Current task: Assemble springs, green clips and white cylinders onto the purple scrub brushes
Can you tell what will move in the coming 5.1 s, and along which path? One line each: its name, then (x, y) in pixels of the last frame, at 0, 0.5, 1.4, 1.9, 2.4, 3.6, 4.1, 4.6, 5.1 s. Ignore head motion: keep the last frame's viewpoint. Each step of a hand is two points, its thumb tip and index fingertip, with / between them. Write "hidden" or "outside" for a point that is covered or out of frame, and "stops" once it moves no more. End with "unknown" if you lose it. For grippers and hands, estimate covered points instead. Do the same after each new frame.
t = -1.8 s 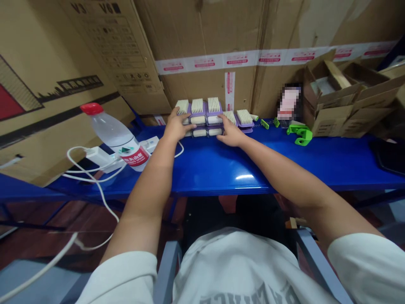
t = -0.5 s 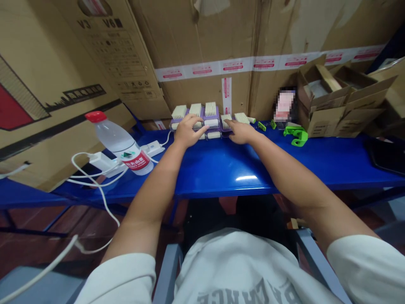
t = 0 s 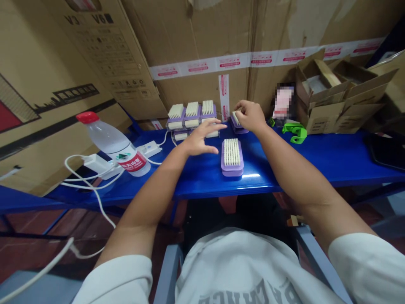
purple scrub brush: (232, 156) (223, 152) (223, 149) (222, 148) stops
left hand: (223, 153)/(226, 130) (220, 165)/(228, 139) (217, 157)/(222, 135) (220, 148)/(220, 138) (221, 148)/(216, 142) (219, 151)/(220, 136) stops
right hand: (237, 113)/(232, 111) (231, 121)/(227, 119) (269, 102)/(266, 101) (273, 106)/(270, 104) (273, 101)/(273, 99) (266, 119)/(262, 114) (262, 124)/(259, 118) unknown

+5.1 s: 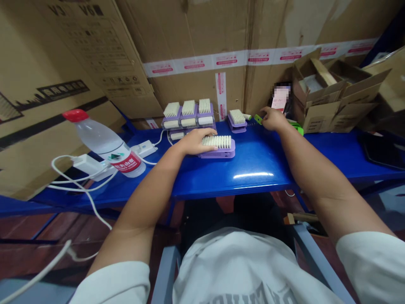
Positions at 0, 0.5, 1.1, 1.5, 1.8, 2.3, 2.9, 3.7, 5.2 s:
small flat green clip: (259, 119) (264, 106) (268, 96) (267, 98) (265, 100) (267, 104) (258, 124) stops
green U-shaped clip: (300, 131) (300, 131) (300, 131) (300, 131) (300, 131) (300, 131) (300, 131) (300, 131) (285, 145)
right hand: (261, 122)/(259, 113) (266, 111)/(264, 102) (268, 101)/(267, 92) (271, 101)/(267, 91) (270, 101)/(266, 96) (266, 110)/(265, 106) (269, 113)/(265, 106) (277, 128)/(276, 123) (276, 141)/(278, 134)

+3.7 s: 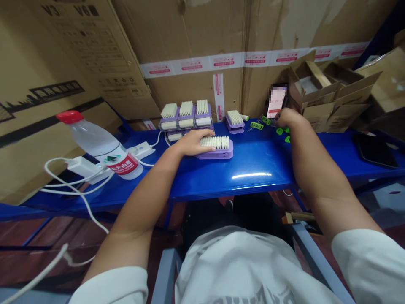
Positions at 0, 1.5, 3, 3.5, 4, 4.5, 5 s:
green U-shaped clip: (288, 138) (281, 146) (260, 144) (257, 144) (253, 142) (248, 143) (246, 143)
left hand: (214, 150)/(215, 136) (214, 150)/(215, 136) (214, 154)/(215, 136) (202, 161)/(209, 135) (209, 159)/(216, 145) stops
right hand: (274, 128)/(273, 123) (273, 141)/(275, 135) (261, 151)/(253, 141) (259, 155)/(249, 143) (254, 156)/(244, 142) (250, 155)/(240, 142) (247, 155)/(239, 141)

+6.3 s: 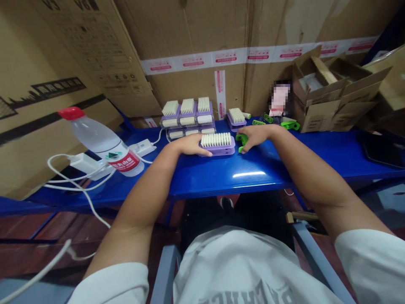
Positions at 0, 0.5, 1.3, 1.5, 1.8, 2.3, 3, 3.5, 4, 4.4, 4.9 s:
green U-shaped clip: (242, 142) (240, 143) (239, 144) (239, 144) (238, 144) (238, 144) (237, 144) (237, 145) (236, 145) stops
right hand: (243, 154)/(236, 141) (241, 154)/(235, 142) (238, 155)/(228, 139) (238, 155)/(228, 139) (237, 155)/(228, 138) (237, 156)/(227, 140) (236, 155)/(229, 142) (236, 155)/(230, 143) (234, 156)/(227, 143) (231, 155)/(228, 144) (231, 155)/(230, 144)

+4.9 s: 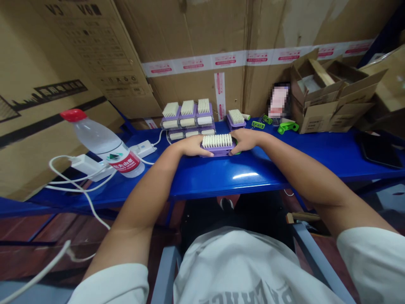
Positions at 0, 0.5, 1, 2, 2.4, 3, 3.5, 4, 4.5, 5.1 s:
right hand: (230, 155)/(230, 145) (229, 154)/(230, 144) (230, 158)/(228, 143) (240, 154)/(237, 147) (240, 154)/(236, 147) (239, 154)/(235, 147) stops

